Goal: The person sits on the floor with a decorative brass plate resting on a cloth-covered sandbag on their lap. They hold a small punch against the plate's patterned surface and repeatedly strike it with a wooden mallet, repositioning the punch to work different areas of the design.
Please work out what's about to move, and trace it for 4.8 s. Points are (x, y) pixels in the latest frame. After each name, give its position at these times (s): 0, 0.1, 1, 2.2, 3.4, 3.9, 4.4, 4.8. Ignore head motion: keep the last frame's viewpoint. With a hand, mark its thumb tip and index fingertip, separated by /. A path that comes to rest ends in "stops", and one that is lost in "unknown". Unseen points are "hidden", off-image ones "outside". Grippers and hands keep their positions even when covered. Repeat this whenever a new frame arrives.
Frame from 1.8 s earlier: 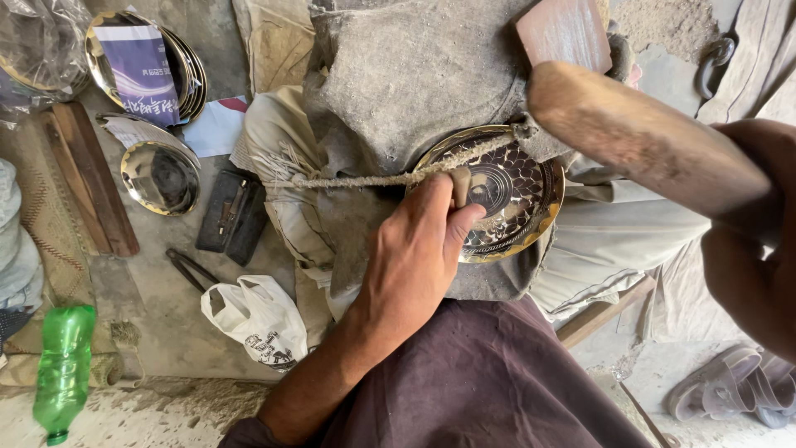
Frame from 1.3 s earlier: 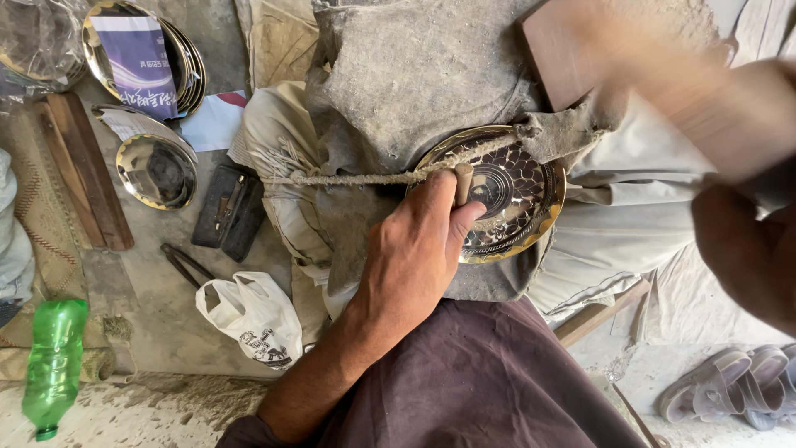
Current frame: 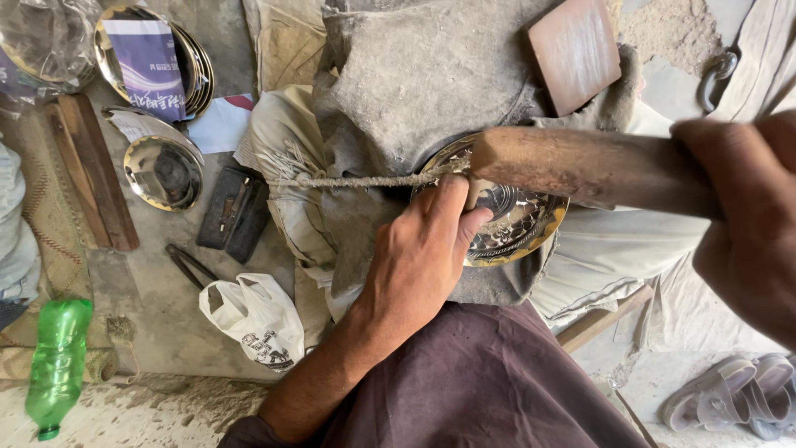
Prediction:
wooden mallet: (609, 168) (634, 123) (609, 243) (527, 332) (527, 332) (596, 278) outside hidden
small metal punch: (471, 194) (474, 189) (321, 207) (410, 74) (369, 225) (471, 188) (463, 192) (467, 195)
patterned brass plate: (494, 199) (494, 199) (494, 199) (474, 180) (489, 203) stops
left hand: (485, 213)/(467, 189) (488, 212)/(470, 189) (341, 213)/(333, 203) (453, 28)/outside (395, 240)/(386, 218) (499, 200)/(474, 179) (494, 203)/(470, 197) (492, 203)/(471, 195)
right hand: (698, 181)/(689, 128) (705, 191)/(700, 121) (596, 266)/(634, 233) (509, 167)/(538, 164) (579, 219)/(584, 202) (569, 271)/(597, 239) (685, 221)/(749, 162) (756, 121)/(727, 80)

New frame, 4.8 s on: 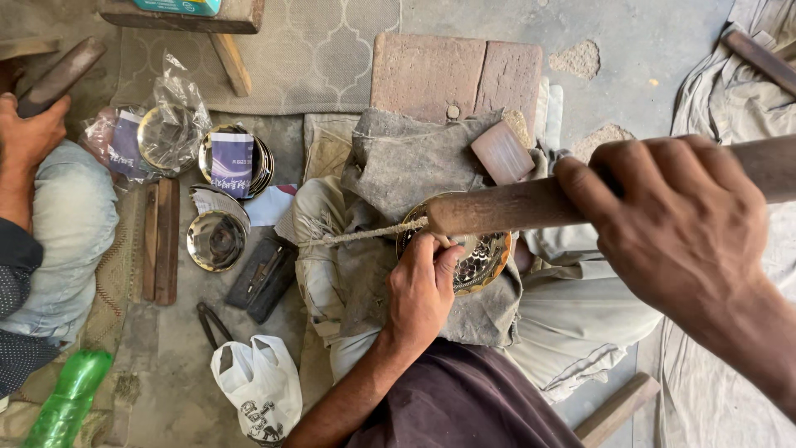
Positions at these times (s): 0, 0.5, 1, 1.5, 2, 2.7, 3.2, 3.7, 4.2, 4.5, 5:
wooden mallet: (585, 195) (559, 193) (545, 183) (520, 186) (503, 160) (500, 184) (498, 181) (501, 176) (491, 179) (491, 175) (500, 179)
right hand: (602, 180)/(578, 158) (596, 188)/(573, 159) (593, 177)/(573, 158) (603, 186)/(577, 169) (598, 187)/(573, 155) (603, 200)/(577, 158) (600, 195)/(580, 162) (601, 194)/(581, 156) (603, 185)/(571, 156) (597, 187)/(576, 156) (607, 210)/(579, 174)

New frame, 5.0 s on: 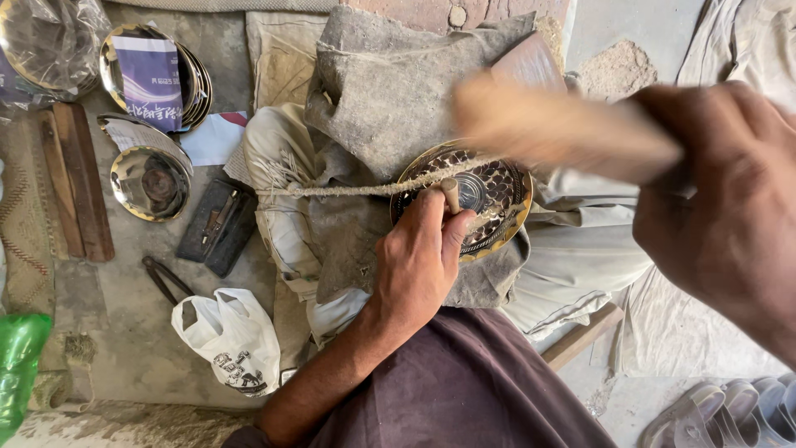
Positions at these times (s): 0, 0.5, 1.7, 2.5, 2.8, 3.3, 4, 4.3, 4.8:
wooden mallet: (585, 133) (581, 174) (631, 93) (577, 168) (589, 137) (583, 193) (650, 180) (629, 205) (687, 181)
small metal punch: (451, 198) (454, 202) (451, 196) (455, 203) (455, 198) (456, 209) (493, 204) stops
left hand: (472, 216)/(451, 210) (474, 220)/(454, 211) (468, 219)/(449, 211) (471, 221)/(450, 214) (471, 221)/(452, 208) (470, 221)/(452, 209) (484, 226)/(490, 192) (486, 229)/(493, 189) (485, 230)/(494, 187)
right hand: (661, 160)/(633, 110) (669, 191)/(636, 155) (663, 148)/(641, 79) (659, 173)/(629, 109) (656, 178)/(625, 132) (652, 206)/(629, 164) (657, 234)/(678, 174) (650, 247)/(662, 194) (639, 248)/(664, 206)

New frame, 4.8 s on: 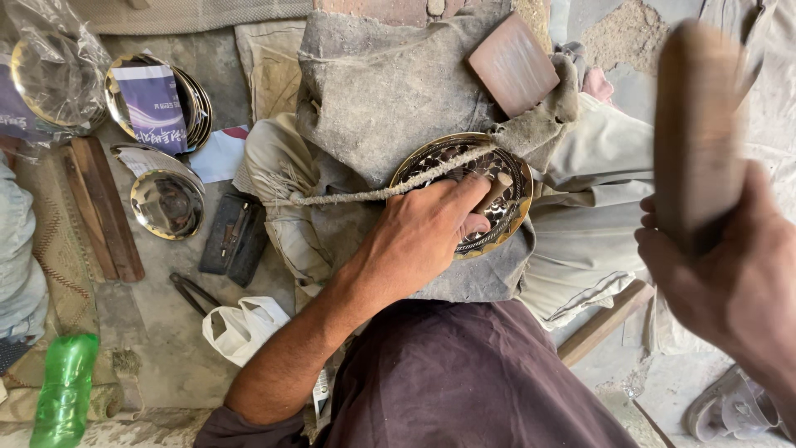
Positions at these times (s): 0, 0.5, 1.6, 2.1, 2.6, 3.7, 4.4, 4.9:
wooden mallet: (699, 149) (629, 173) (691, 165) (655, 176) (609, 187) (675, 160) (627, 214) (714, 185)
right hand: (652, 225)/(676, 178) (656, 224)/(684, 172) (665, 229)/(676, 178) (662, 226)/(680, 176) (657, 215)/(660, 172) (646, 223)/(664, 181) (665, 240)/(676, 191) (641, 222)/(662, 184)

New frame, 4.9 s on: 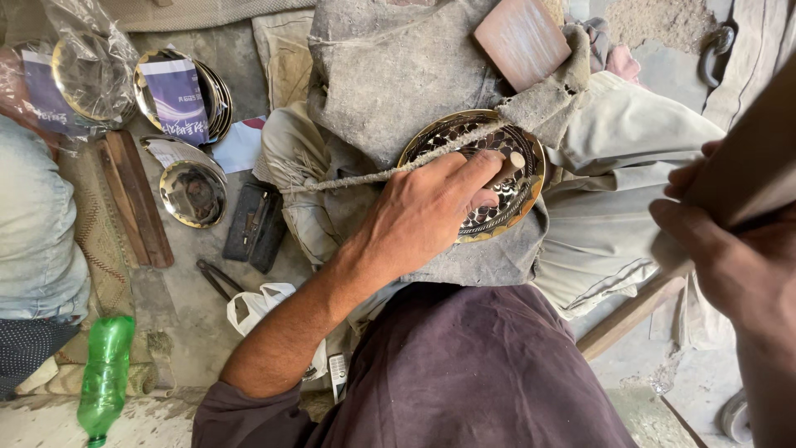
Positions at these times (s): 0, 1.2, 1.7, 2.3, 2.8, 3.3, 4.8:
wooden mallet: (744, 162) (751, 131) (629, 180) (737, 144) (628, 205) (576, 154) (658, 66)
small metal punch: (506, 171) (506, 171) (505, 172) (513, 171) (506, 172) (371, 172) (478, 167)
left hand: (489, 194)/(497, 159) (492, 193)/(501, 158) (492, 190)/(500, 156) (489, 191)/(505, 157) (485, 195)/(496, 169) (385, 185)/(369, 167) (499, 189)/(475, 178)
right hand: (662, 204)/(686, 163) (662, 190)/(670, 162) (682, 204)/(685, 178) (660, 202)/(668, 179) (658, 227)/(665, 198) (531, 192)/(558, 158) (673, 140)/(723, 65)

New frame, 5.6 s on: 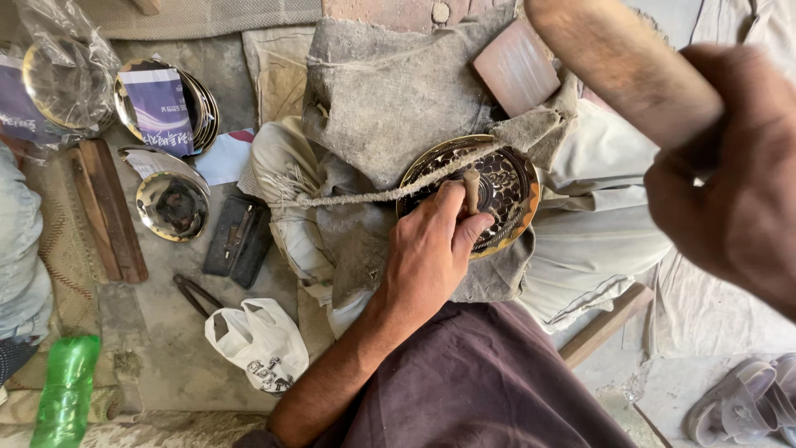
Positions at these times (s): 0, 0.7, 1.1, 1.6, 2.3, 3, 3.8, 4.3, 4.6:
wooden mallet: (634, 75) (596, 166) (595, 165) (638, 108) (655, 135) (628, 160) (601, 179) (647, 166) (667, 156)
small metal punch: (471, 193) (477, 199) (480, 200) (482, 196) (488, 195) (492, 196) (490, 202) (493, 197) (474, 194)
left hand: (490, 215)/(469, 208) (493, 217)/(473, 202) (492, 218)/(477, 189) (495, 222)/(483, 181) (490, 224)/(482, 194) (495, 224)/(483, 199) (493, 224)/(486, 193) (493, 223)/(485, 197) (488, 215)/(478, 189)
right hand: (655, 152)/(642, 97) (678, 153)/(659, 103) (669, 155)/(657, 118) (669, 171)/(669, 126) (674, 182)/(662, 140) (674, 184)/(678, 143) (649, 189)/(650, 157) (667, 187)/(662, 156) (694, 186)/(703, 140)

